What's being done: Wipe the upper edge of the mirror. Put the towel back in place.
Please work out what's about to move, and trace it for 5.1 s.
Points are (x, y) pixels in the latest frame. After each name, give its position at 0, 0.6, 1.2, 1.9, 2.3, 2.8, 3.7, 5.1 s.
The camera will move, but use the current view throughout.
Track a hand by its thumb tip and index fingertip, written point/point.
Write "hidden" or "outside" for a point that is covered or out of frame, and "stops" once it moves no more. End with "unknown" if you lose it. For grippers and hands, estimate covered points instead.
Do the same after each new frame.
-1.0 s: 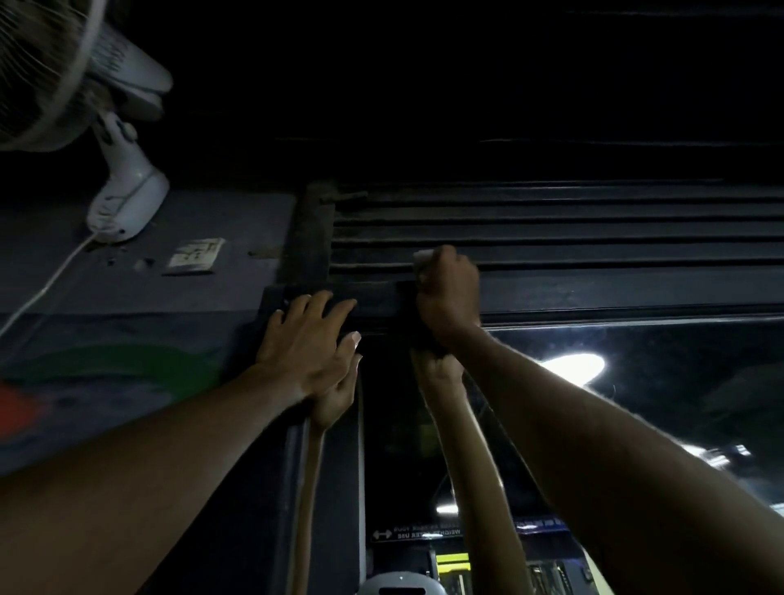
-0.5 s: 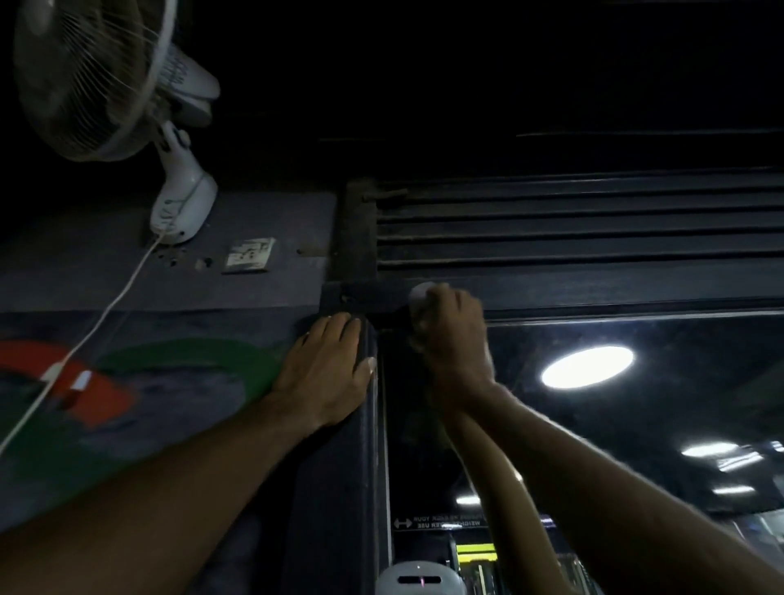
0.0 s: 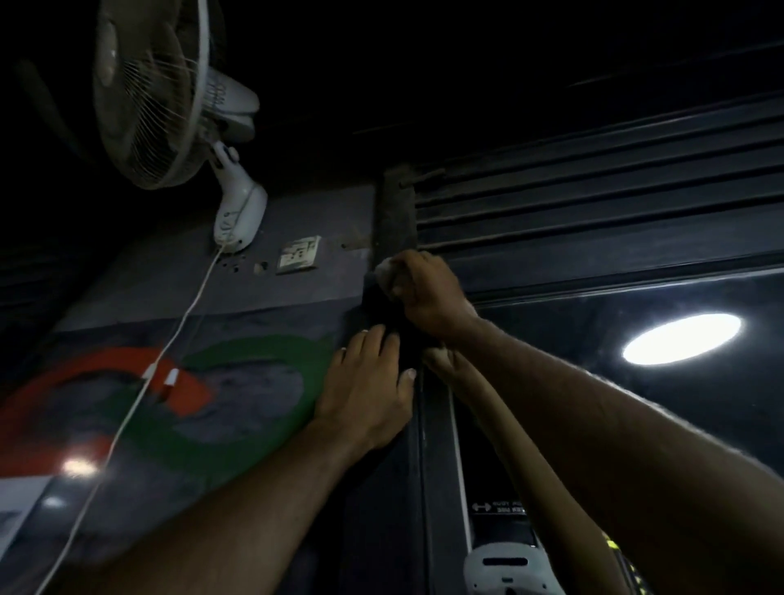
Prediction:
small gray-purple towel: (387, 275) (405, 263) (408, 507) hidden hidden hidden hidden hidden
left hand: (411, 364)/(393, 324) (403, 409)/(385, 357) outside unknown
right hand: (400, 294)/(394, 273) (422, 289)/(420, 267) (423, 537)/(416, 469) unknown

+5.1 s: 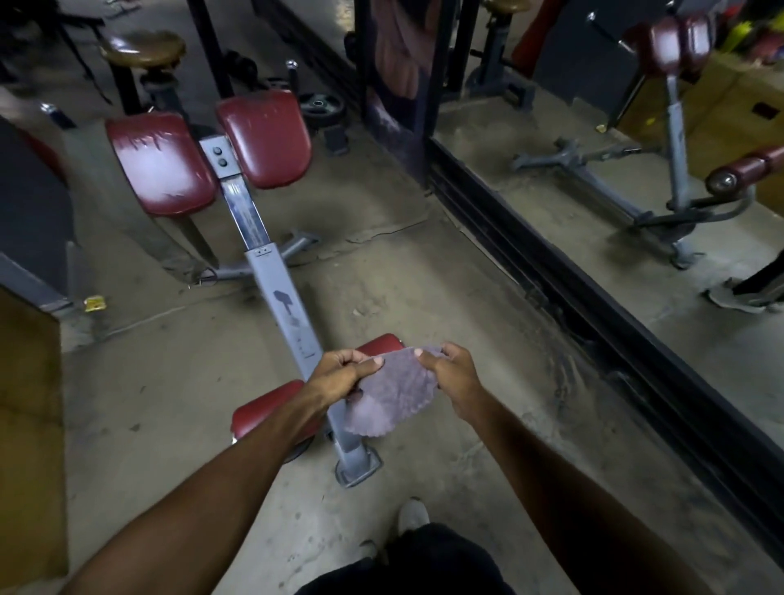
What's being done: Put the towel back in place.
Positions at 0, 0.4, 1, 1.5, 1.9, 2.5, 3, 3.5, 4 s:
small gray-purple towel: (392, 390) (393, 366) (367, 331) (370, 337) (393, 333) (400, 334) (404, 333) (415, 328) (397, 320)
left hand: (381, 362)/(371, 370) (389, 349)/(388, 352) (361, 336)/(357, 325) (368, 310)/(365, 319) (359, 314)/(356, 317) (378, 300)/(386, 303) (380, 316)/(362, 285) (379, 301)/(379, 294) (376, 302)/(368, 309)
right hand: (416, 355)/(423, 360) (408, 332)/(407, 337) (389, 325)/(390, 327) (365, 330)/(374, 333) (437, 324)/(439, 331) (435, 321)/(425, 323) (447, 336)/(473, 321) (459, 319)/(465, 321) (445, 342)/(451, 339)

